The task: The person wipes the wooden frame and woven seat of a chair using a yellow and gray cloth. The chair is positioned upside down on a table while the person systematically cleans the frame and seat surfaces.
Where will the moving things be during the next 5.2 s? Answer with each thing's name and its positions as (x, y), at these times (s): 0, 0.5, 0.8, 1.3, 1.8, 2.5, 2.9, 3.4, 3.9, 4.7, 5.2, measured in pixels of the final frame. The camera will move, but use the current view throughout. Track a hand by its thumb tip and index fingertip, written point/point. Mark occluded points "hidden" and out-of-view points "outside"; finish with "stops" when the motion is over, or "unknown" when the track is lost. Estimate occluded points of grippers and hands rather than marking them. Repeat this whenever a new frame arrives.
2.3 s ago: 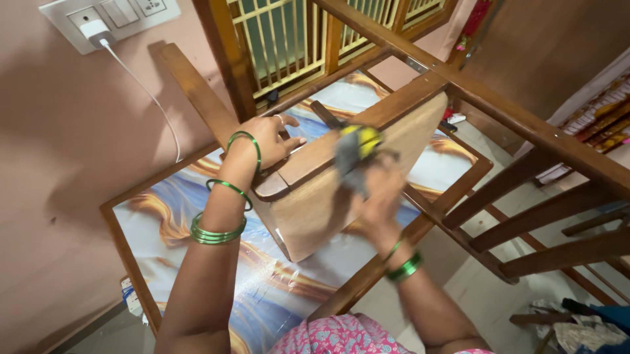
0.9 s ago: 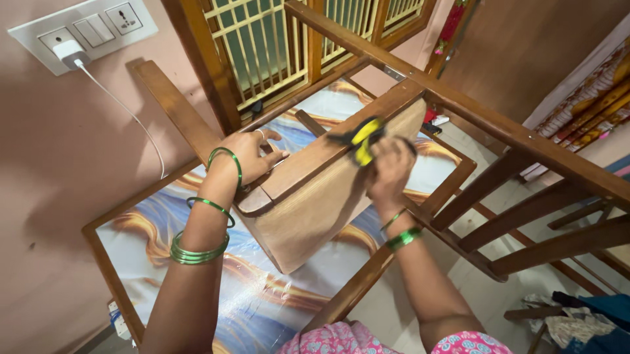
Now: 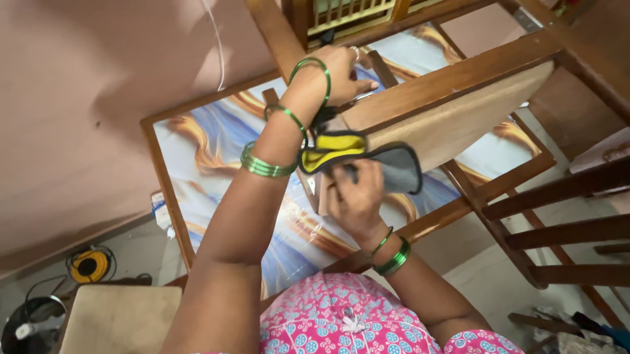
yellow and gray cloth: (360, 160) (323, 184) (317, 246) (323, 212) (419, 181) (440, 173) (393, 191) (402, 193) (393, 187) (432, 178) (498, 189)
left hand: (373, 87)/(367, 67) (385, 83)/(375, 66) (392, 73)/(382, 75) (391, 74)/(375, 79) (384, 81)/(367, 67) (371, 94)/(366, 78) (376, 89)/(366, 73) (377, 93)/(370, 74) (377, 89)/(371, 72) (372, 90)/(365, 73) (373, 90)/(365, 72)
right hand: (335, 181)/(330, 162) (328, 193)/(324, 168) (316, 220)/(318, 209) (340, 205)/(329, 185) (442, 180)/(453, 172) (433, 169)/(441, 159) (379, 195)/(386, 186) (407, 181)/(413, 175) (366, 204)/(382, 184) (457, 158)/(472, 156) (511, 116)/(518, 117)

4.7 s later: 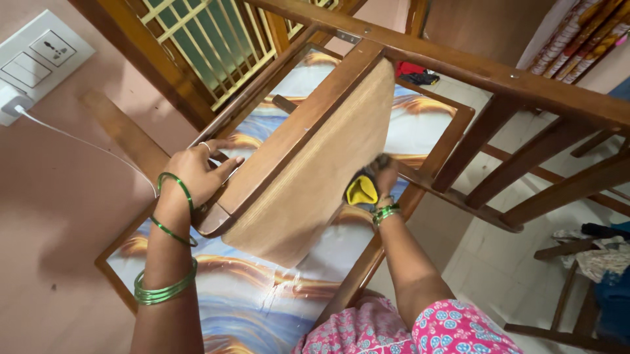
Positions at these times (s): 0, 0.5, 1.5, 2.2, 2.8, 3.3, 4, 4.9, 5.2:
yellow and gray cloth: (366, 186) (417, 173) (379, 186) (383, 140) (255, 228) (345, 132) (291, 190) (353, 123) (382, 132)
left hand: (238, 161)/(231, 147) (238, 161)/(230, 145) (221, 153)/(213, 138) (218, 155)/(207, 138) (225, 159)/(213, 144) (240, 158)/(229, 144) (241, 165)/(227, 147) (231, 171)/(217, 146) (231, 166)/(221, 139)
right hand: (377, 159)/(388, 152) (394, 108)/(399, 107) (401, 188)/(407, 181) (391, 127)/(389, 117) (262, 244)/(258, 246) (330, 122)/(350, 109) (288, 198)/(294, 181) (346, 128)/(359, 103) (389, 109)/(404, 92)

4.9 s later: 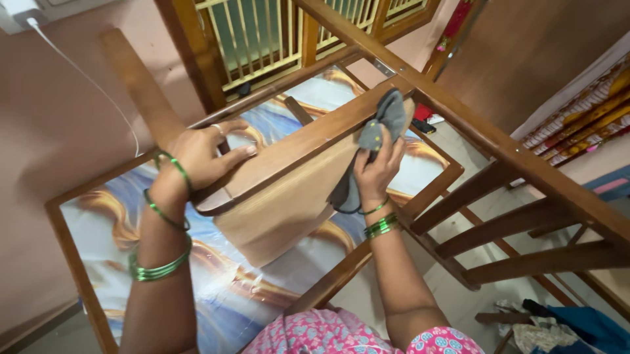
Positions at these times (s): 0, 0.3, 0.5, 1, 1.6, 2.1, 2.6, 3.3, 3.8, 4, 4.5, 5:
yellow and gray cloth: (372, 143) (389, 160) (370, 195) (417, 132) (403, 160) (340, 215) (360, 213) (292, 269) (339, 185) (281, 231) (323, 234) (349, 179)
left hand: (251, 153)/(243, 126) (253, 148)/(249, 120) (252, 149)/(247, 120) (251, 152)/(242, 128) (253, 147)/(238, 133) (248, 140)/(226, 147) unknown
right hand: (365, 146)/(383, 127) (402, 141)/(419, 130) (384, 169)/(393, 164) (421, 126)/(421, 116) (409, 153)/(411, 140) (341, 203)/(344, 198) (375, 197)/(371, 196) (312, 238)/(303, 238) (332, 192)/(351, 176) (266, 246)/(265, 235) (319, 236)/(321, 223) (328, 192)/(343, 179)

